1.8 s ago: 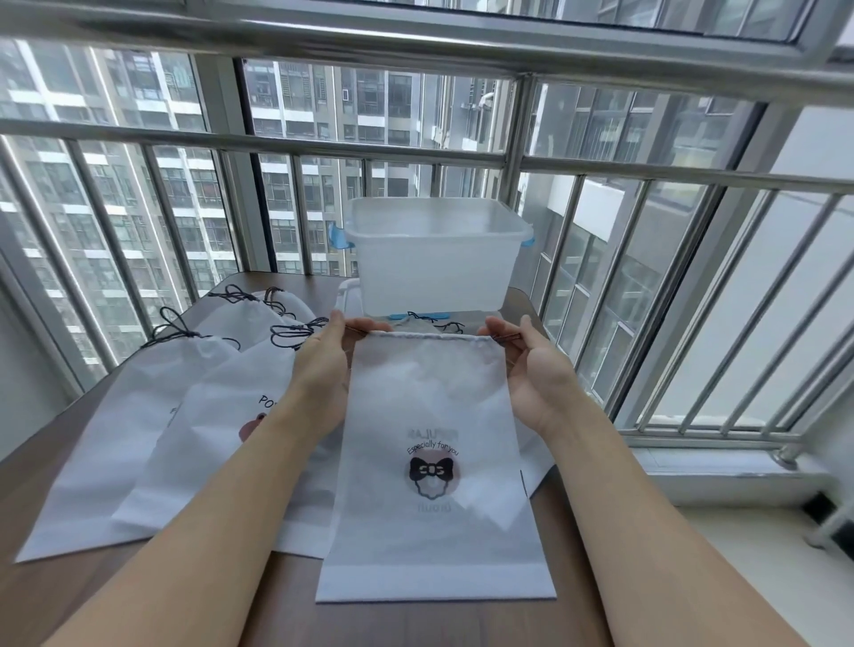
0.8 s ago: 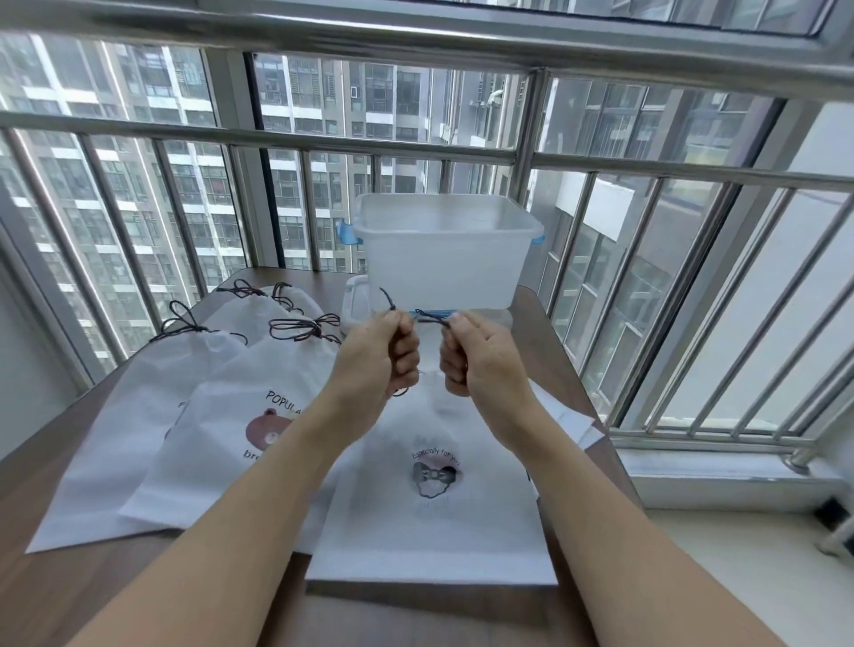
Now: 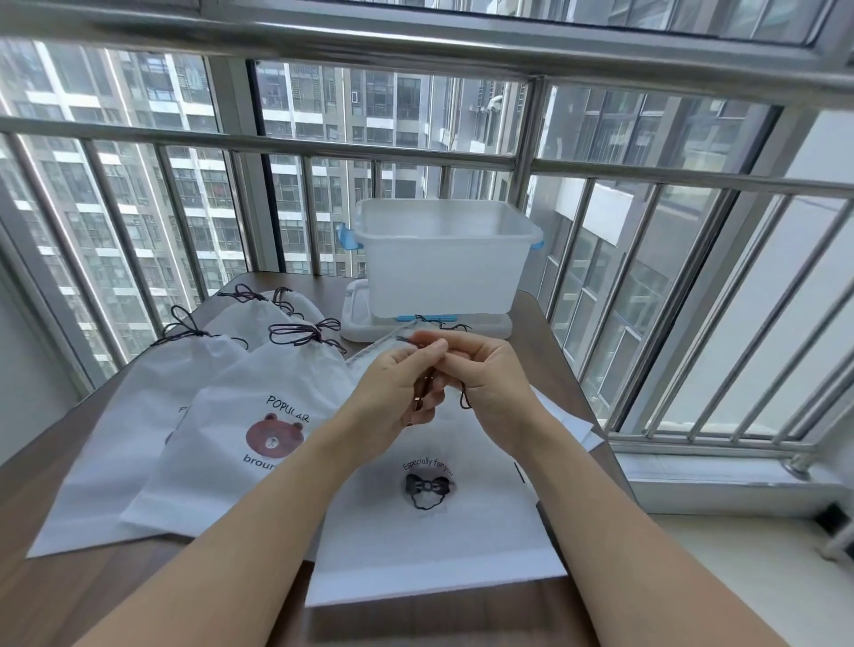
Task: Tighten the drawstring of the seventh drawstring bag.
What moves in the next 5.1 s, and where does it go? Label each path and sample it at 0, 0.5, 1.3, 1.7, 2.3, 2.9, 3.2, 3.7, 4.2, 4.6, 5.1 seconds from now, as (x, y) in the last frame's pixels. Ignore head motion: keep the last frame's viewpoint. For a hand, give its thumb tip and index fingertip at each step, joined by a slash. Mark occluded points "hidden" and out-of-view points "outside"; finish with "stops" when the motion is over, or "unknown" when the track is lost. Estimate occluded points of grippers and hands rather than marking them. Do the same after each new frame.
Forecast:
white drawstring bag with bow print: (428, 486) (432, 493) (433, 492) (432, 493) (427, 496) (436, 489) (458, 487) (447, 509) (459, 513) (435, 501) (435, 497)
white drawstring bag with brown bear print: (555, 418) (555, 418) (555, 418) (555, 418) (555, 418) (555, 418) (555, 418) (555, 418) (442, 362) (466, 372) (449, 339)
left hand: (449, 350)/(445, 367) (430, 343)/(458, 349) (401, 317)/(422, 313) (413, 318)/(444, 321) (327, 298)/(342, 338) (432, 376)/(408, 393) (425, 350)/(401, 381) (445, 365)/(424, 398) (437, 376)/(412, 406) (432, 360)/(415, 394) (427, 343)/(417, 381)
right hand: (428, 354)/(416, 341) (465, 332)/(464, 320) (457, 342)/(448, 337) (465, 312)/(423, 319) (536, 335)/(519, 326) (453, 358)/(454, 359) (438, 376)/(458, 386) (442, 395)/(474, 408) (463, 368)/(482, 362) (516, 385)/(524, 387) (443, 367)/(465, 393)

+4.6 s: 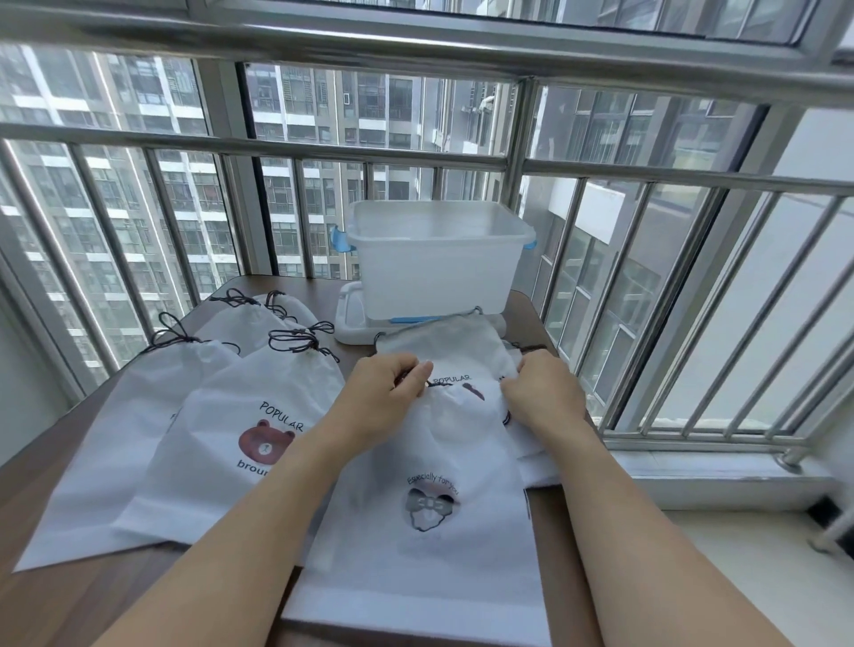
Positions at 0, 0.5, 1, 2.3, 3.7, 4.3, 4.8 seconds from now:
white drawstring bag with bow print: (431, 503) (432, 499) (450, 502) (456, 525) (456, 519) stops
white drawstring bag with brown bear print: (460, 374) (441, 342) stops
left hand: (426, 362)/(410, 396) (421, 345)/(412, 383) (416, 334)/(433, 366) (432, 352)/(461, 368) (440, 364)/(438, 357) (452, 385)/(455, 369) (425, 352)/(443, 376)
right hand: (511, 386)/(519, 387) (437, 369)/(459, 394) (449, 357)/(488, 380) (449, 347)/(448, 350) (468, 338)/(475, 341) (460, 355)/(444, 336) (440, 355)/(437, 362)

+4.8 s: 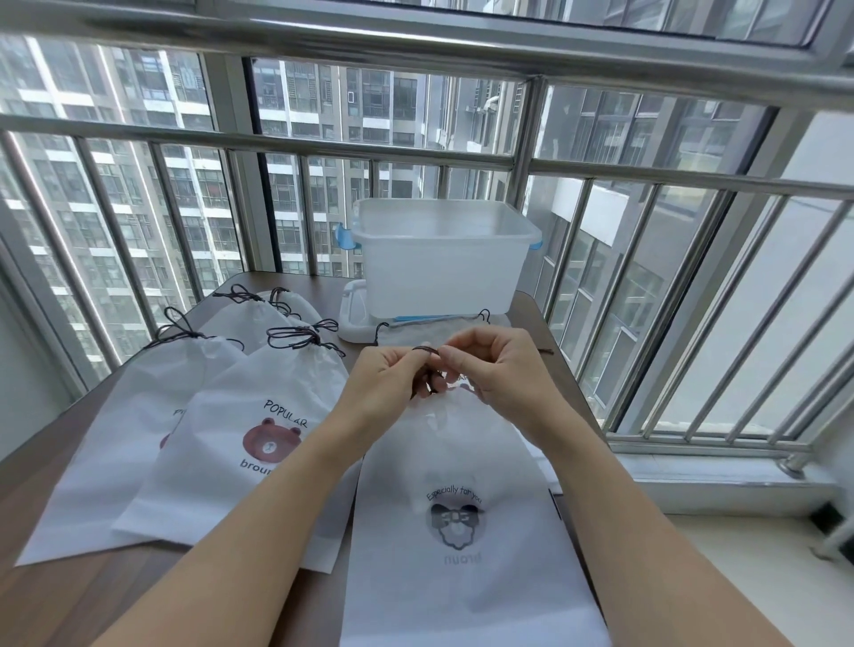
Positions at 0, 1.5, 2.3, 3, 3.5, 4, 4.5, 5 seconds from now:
white drawstring bag with bow print: (455, 516) (447, 512) (443, 493) (440, 495) (434, 501) (436, 497) stops
left hand: (430, 351)/(448, 375) (442, 358)/(444, 379) (429, 353)/(430, 358) (437, 353)/(435, 354) (439, 357)/(441, 351) (436, 349)/(437, 356) (437, 358)/(438, 351) (428, 350)/(433, 357)
right hand: (445, 354)/(442, 360) (435, 365)/(438, 379) (443, 376)/(440, 371) (430, 362)/(451, 348) (436, 378)/(435, 352) (460, 361)/(451, 347) (470, 340)/(466, 329) (444, 373)/(437, 348)

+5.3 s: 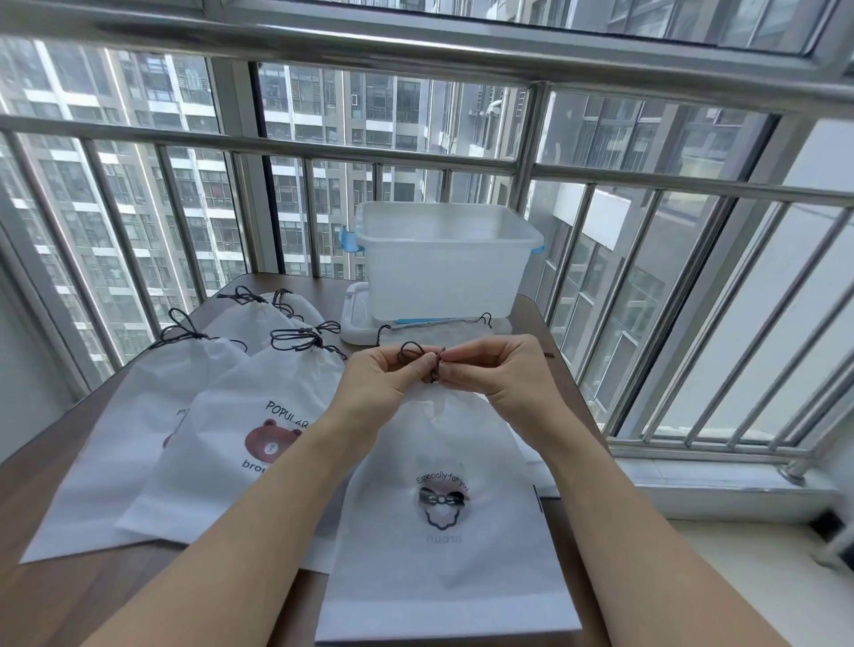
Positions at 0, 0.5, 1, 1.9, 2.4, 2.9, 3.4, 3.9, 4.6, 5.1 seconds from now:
white drawstring bag with bow print: (442, 499) (447, 502) (445, 504) (448, 506) (440, 518) (445, 507) (445, 500) (442, 501) (454, 499) (443, 496)
left hand: (433, 359)/(441, 356) (436, 360)/(441, 352) (444, 363)/(451, 359) (449, 367)/(456, 354) (450, 372)/(461, 353) (446, 354)/(443, 366) (434, 348)/(438, 337) (443, 360)/(451, 353) (442, 355)/(456, 366) (434, 351)/(438, 351)
right hand: (441, 373)/(442, 358) (439, 372)/(440, 366) (443, 371)/(441, 368) (484, 331)/(466, 354) (472, 322)/(433, 359) (438, 365)/(446, 366) (450, 358)/(454, 362) stops

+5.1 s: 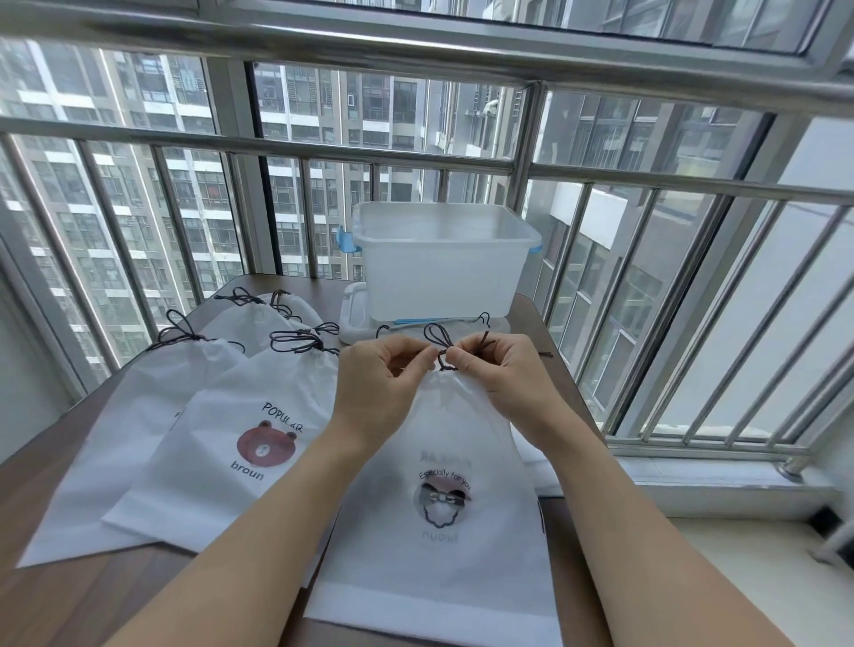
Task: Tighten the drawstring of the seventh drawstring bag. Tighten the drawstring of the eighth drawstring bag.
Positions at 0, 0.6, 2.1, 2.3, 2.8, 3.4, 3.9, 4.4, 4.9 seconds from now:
white drawstring bag with bow print: (443, 496) (440, 499) (449, 501) (445, 508) (445, 499) (458, 479) (373, 435) (201, 471) (245, 417)
white drawstring bag with brown bear print: (460, 330) (460, 330) (460, 330) (460, 330) (460, 330) (460, 330) (460, 330) (460, 330) (454, 400)
left hand: (433, 351)/(437, 351) (437, 352)/(449, 343) (449, 360)/(450, 370) (448, 358)/(435, 361) (424, 347)/(432, 349) (408, 331)/(416, 334) (377, 323)/(369, 290) (334, 404)/(310, 342) (336, 362)/(327, 309)
right hand: (448, 355)/(450, 361) (446, 358)/(445, 364) (448, 354)/(444, 362) (446, 358)/(446, 374) (453, 348)/(448, 364) (460, 375)/(461, 358) (454, 332)/(448, 306) (308, 455)/(280, 422) (440, 396)/(488, 386)

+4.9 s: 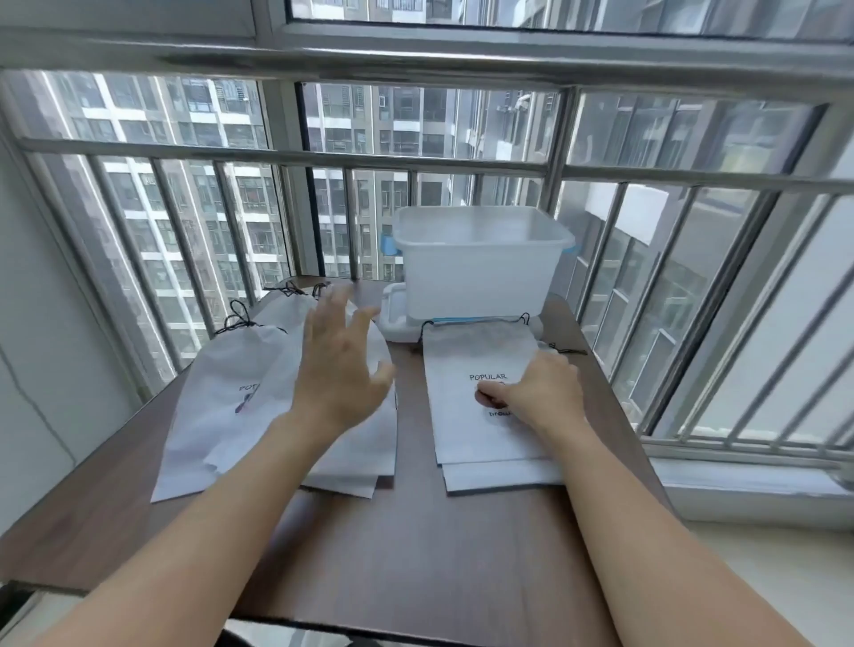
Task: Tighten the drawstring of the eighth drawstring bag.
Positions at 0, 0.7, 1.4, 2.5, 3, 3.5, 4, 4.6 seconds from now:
white drawstring bag with brown bear print: (491, 392) (490, 392) (482, 380) (491, 449) (474, 449) (484, 451) stops
left hand: (382, 357)/(374, 309) (469, 370)/(425, 334) (462, 363)/(429, 325) (395, 312)/(435, 325) (361, 311)/(390, 320) (323, 295)/(331, 331) (437, 321)/(458, 334) (462, 338)/(476, 355)
right hand: (476, 390)/(522, 382) (533, 354)/(541, 386) (528, 335)/(526, 336) (551, 327)/(523, 330) (573, 327)/(554, 330) (620, 325)/(610, 350) (487, 331)/(472, 348) (463, 341)/(449, 333)

